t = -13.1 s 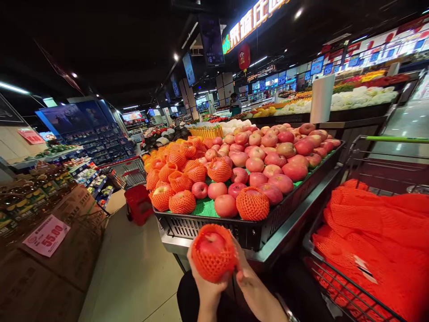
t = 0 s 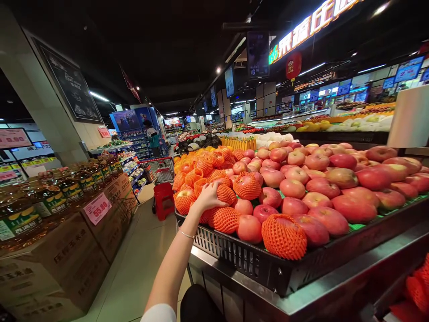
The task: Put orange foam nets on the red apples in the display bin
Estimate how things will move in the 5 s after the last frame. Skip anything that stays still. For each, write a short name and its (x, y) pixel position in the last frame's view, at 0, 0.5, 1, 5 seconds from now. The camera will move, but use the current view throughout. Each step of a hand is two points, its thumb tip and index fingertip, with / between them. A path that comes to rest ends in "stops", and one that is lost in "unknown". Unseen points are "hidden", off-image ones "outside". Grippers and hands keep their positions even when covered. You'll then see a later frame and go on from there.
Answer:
red apple: (249, 229) (249, 229) (249, 229) (232, 286)
orange foam net: hidden hidden (276, 280) (254, 303)
left hand: (228, 206)/(224, 182) (228, 201)/(218, 177) (242, 293)/(238, 255) (226, 278)/(237, 269)

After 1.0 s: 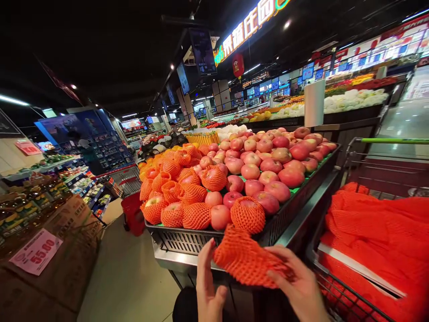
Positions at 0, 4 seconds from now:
red apple: (221, 217) (215, 281)
orange foam net: (248, 259) (236, 287)
left hand: (221, 287)/(213, 251) (208, 277)/(217, 263)
right hand: (268, 266)/(267, 253) (246, 296)/(243, 306)

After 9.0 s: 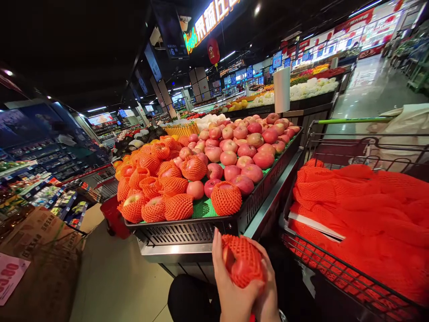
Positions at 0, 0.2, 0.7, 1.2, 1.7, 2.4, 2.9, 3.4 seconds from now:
red apple: (242, 265) (233, 263) (227, 263) (235, 259) (235, 259) (235, 260) (233, 263) (231, 266)
orange foam net: (242, 259) (236, 263) (227, 263) (235, 259) (235, 259) (235, 260) (233, 263) (231, 266)
left hand: (253, 280)/(216, 238) (226, 261)/(208, 239) (203, 260)/(216, 242) (212, 253)/(200, 243) (216, 249)/(219, 239) (216, 256)/(218, 249) (215, 255)/(209, 243) (210, 254)/(215, 250)
right hand: (259, 257)/(244, 239) (254, 256)/(241, 239) (235, 291)/(230, 247) (252, 249)/(242, 244) (254, 251)/(241, 249) (252, 249)/(244, 248) (249, 253)/(241, 254) (247, 258)/(239, 259)

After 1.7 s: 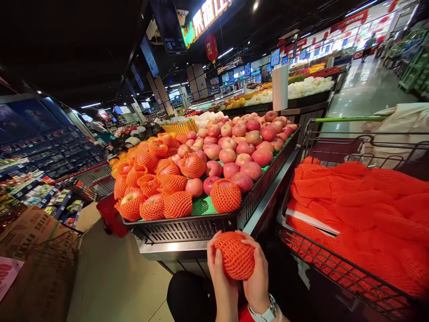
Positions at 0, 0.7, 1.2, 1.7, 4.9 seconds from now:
red apple: (235, 256) (235, 256) (233, 259) (231, 262) (196, 315)
orange foam net: (235, 256) (235, 256) (233, 259) (231, 262) (196, 315)
left hand: (216, 246)/(219, 236) (216, 253)/(218, 246) (216, 251)/(209, 240) (210, 251)/(215, 247) unknown
right hand: (254, 247)/(240, 246) (252, 245)/(244, 245) (249, 250)/(241, 251) (247, 254)/(239, 256) outside

